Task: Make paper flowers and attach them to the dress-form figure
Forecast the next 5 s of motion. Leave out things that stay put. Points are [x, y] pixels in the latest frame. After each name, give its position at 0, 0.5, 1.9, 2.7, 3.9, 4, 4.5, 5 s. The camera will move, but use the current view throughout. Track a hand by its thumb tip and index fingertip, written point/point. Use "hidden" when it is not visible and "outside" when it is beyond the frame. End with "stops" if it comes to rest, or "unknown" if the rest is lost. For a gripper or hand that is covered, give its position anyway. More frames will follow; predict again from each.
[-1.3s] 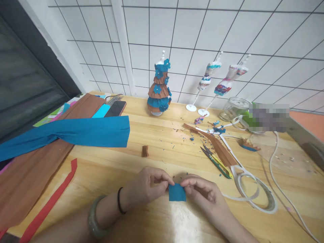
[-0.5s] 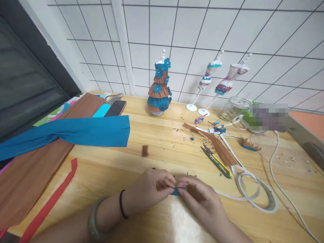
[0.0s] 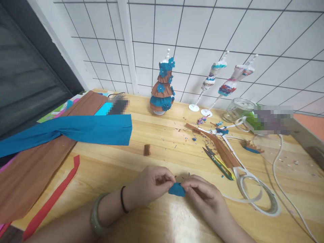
left hand: [171, 184]/[176, 186] [176, 188]/[178, 186] [175, 185]/[178, 187] [174, 188]/[176, 187] [173, 183]/[175, 184] [173, 184]/[175, 186] [173, 189]/[177, 185] [173, 186]/[172, 180]

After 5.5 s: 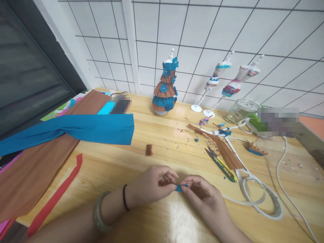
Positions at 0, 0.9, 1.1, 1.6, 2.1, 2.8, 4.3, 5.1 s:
small blue crepe paper piece: [180, 188] [179, 187] [179, 188] [178, 186] [178, 185] [178, 181] [179, 183] [179, 184]
left hand: [176, 189]/[178, 183] [175, 187]/[178, 189] [175, 185]/[176, 190] [175, 184]/[174, 178] [170, 181]/[176, 184] [174, 182]/[178, 181] [175, 183]/[176, 183] [175, 186]/[177, 186]

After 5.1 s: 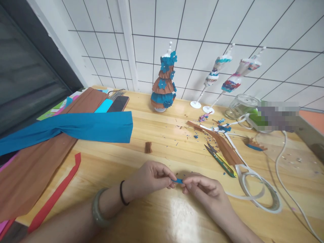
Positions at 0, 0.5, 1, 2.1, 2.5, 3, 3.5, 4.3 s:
small blue crepe paper piece: [179, 181] [179, 182] [182, 183] [179, 182] [182, 185] [175, 183] [173, 188] [177, 184]
small pleated brown paper piece: [148, 147] [148, 147] [148, 147] [148, 147] [148, 147] [148, 148] [159, 151] [173, 176]
left hand: [174, 183]/[177, 182] [175, 182]/[174, 180] [175, 182]/[181, 180] [175, 182]/[176, 185] [176, 184]/[177, 190] [155, 151]/[149, 150] [153, 153]/[160, 144] [174, 179]/[180, 166]
right hand: [187, 183]/[182, 185] [189, 189]/[181, 190] [184, 190]/[184, 175] [188, 184]/[187, 179] [183, 190]/[179, 180] [186, 188]/[178, 186] [184, 190]/[175, 187] [186, 184]/[183, 184]

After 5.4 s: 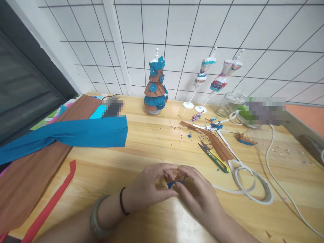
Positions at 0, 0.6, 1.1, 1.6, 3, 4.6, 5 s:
small blue crepe paper piece: [172, 184] [172, 182] [172, 183] [172, 183] [170, 183] [171, 171] [173, 174]
small pleated brown paper piece: [170, 178] [171, 178] [169, 184] [164, 185] [164, 185] [171, 168] [173, 171]
roll of white double-sided tape: [254, 185] [254, 185] [254, 185] [254, 185] [254, 185] [253, 184] [247, 182]
narrow brown crepe paper strip: [213, 138] [213, 138] [213, 138] [213, 138] [213, 138] [204, 142] [195, 145]
left hand: [175, 194]/[178, 168] [170, 185]/[176, 168] [174, 184]/[177, 185] [175, 189]/[180, 184] [170, 185]/[176, 186] [164, 171]/[168, 173] [165, 174]/[169, 175]
right hand: [180, 183]/[178, 170] [179, 187]/[173, 175] [181, 186]/[178, 172] [180, 188]/[176, 176] [179, 188]/[174, 176] [249, 162]/[251, 169] [234, 163]/[228, 172]

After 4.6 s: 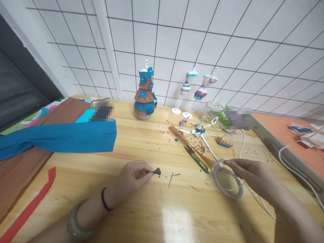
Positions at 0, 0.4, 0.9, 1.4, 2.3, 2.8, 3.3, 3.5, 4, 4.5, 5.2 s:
small blue crepe paper piece: [158, 173] [159, 177] [178, 195] [186, 201] [141, 176] [121, 165] [126, 154] [129, 150] [174, 171] [171, 171] [171, 175]
small pleated brown paper piece: [157, 170] [159, 173] [178, 191] [185, 197] [142, 172] [122, 161] [126, 152] [128, 148] [176, 175] [174, 173] [172, 172]
roll of white double-sided tape: [228, 182] [221, 179] [207, 189] [206, 192] [208, 189] [207, 189] [206, 189] [203, 189] [201, 187] [202, 187] [198, 185]
narrow brown crepe paper strip: [188, 146] [179, 148] [169, 161] [168, 160] [150, 150] [141, 145] [98, 124] stops
left hand: [151, 174]/[155, 176] [151, 177]/[155, 178] [170, 192]/[175, 195] [177, 198]/[177, 200] unknown
right hand: [225, 162]/[227, 169] [211, 163]/[208, 172] [194, 172]/[192, 186] [189, 168]/[187, 182] [189, 166]/[187, 178] [188, 167]/[184, 177] [187, 167]/[183, 177] [187, 168]/[182, 177] [186, 168]/[180, 177] [194, 163]/[192, 171] [169, 186]/[164, 185]

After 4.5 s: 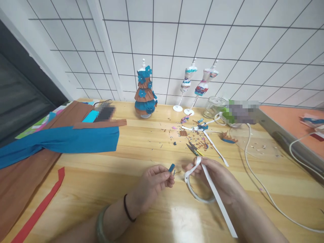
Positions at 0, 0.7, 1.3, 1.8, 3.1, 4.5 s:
small pleated brown paper piece: [175, 170] [173, 169] [166, 163] [170, 169] [172, 170] [171, 167]
roll of white double-sided tape: [201, 183] [200, 181] [199, 182] [196, 182] stops
left hand: [171, 174]/[171, 178] [171, 177]/[171, 180] [165, 169]/[163, 173] [164, 178]/[166, 181] [167, 178]/[168, 183] [167, 171]/[169, 180]
right hand: [196, 160]/[194, 167] [171, 183]/[166, 182] [173, 181]/[174, 190] [173, 181]/[172, 186] [172, 177]/[172, 184] [173, 177]/[169, 181]

